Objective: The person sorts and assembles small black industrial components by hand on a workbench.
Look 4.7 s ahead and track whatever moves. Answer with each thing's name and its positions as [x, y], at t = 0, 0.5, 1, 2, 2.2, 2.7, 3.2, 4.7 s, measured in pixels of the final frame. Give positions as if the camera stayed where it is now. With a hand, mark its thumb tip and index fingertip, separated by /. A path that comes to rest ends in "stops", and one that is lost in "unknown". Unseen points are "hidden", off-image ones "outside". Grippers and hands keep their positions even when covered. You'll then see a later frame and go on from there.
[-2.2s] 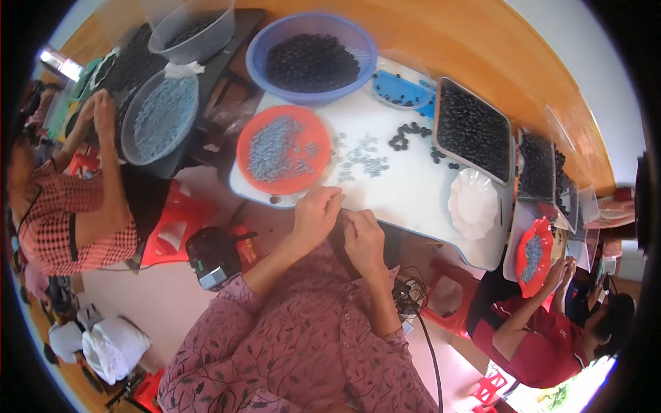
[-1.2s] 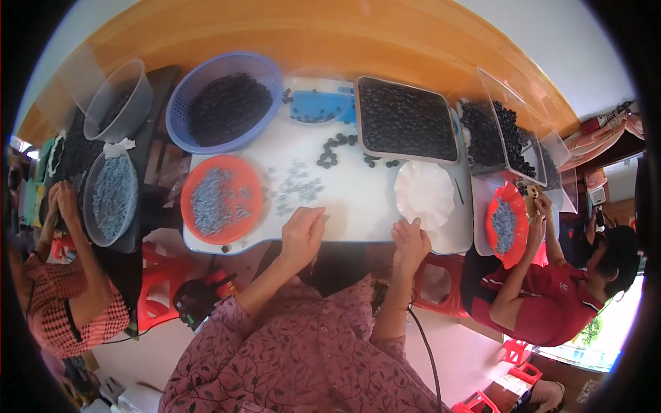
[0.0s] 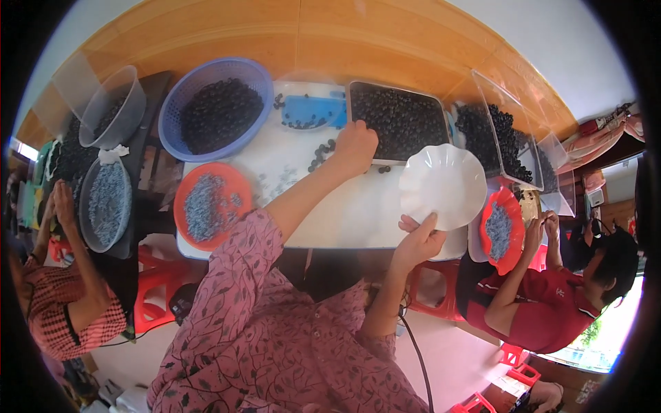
white scalloped dish: [442, 187] [451, 139] [435, 131] [424, 135] [421, 138] [410, 149] [396, 196] [391, 207]
handful of small black components: hidden hidden hidden [404, 135] [409, 132] [400, 142] [386, 189] [365, 192]
left hand: [364, 149]/[366, 139] [379, 128]/[374, 121] [395, 114]/[377, 102] [409, 112]/[403, 117] [421, 117]/[415, 127] [343, 129]/[353, 129] [347, 198]/[345, 185] [375, 214]/[376, 194]
right hand: [436, 213]/[431, 213] [444, 159]/[441, 172] [430, 152]/[430, 163] [410, 152]/[405, 159] [412, 155]/[409, 155] [413, 173]/[410, 169] [400, 222]/[400, 217] [391, 233]/[392, 228]

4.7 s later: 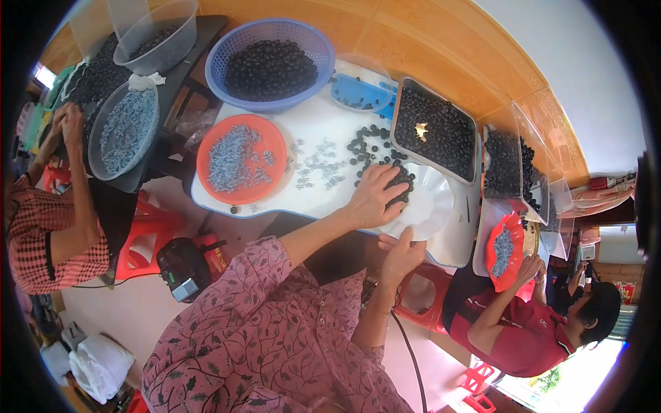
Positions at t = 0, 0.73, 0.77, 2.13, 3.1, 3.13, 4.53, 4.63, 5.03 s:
handful of small black components: [393, 183] [388, 176] [387, 175] [381, 169] [375, 178] stops
left hand: [399, 206]/[405, 187] [401, 201]/[407, 183] [401, 203]/[408, 186] [387, 184]/[389, 171] [372, 225]/[374, 211] [371, 224]/[373, 210] [306, 213]/[308, 206] [306, 212]/[307, 205] [307, 205]/[308, 198]
right hand: [412, 227]/[411, 223] [414, 226]/[416, 224] [413, 226]/[415, 223] [421, 235]/[418, 234] [414, 231]/[394, 241] [413, 230]/[393, 241] [333, 185]/[336, 176] stops

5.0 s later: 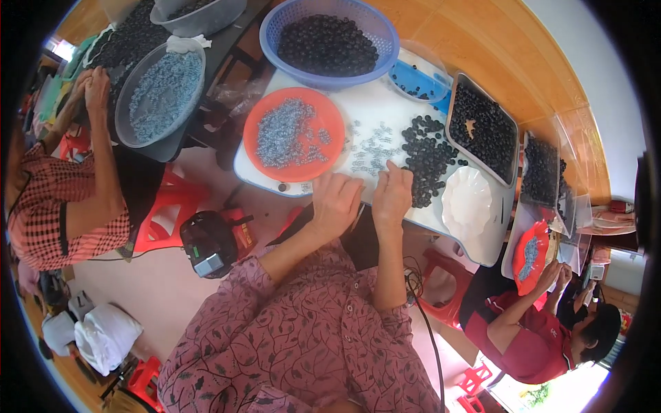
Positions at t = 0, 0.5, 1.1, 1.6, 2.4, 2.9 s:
right hand: [385, 172]/[389, 165] [389, 180]/[391, 177] [372, 194]/[367, 194] [373, 195]/[375, 193] [375, 195]/[370, 194] [373, 192]/[367, 195]

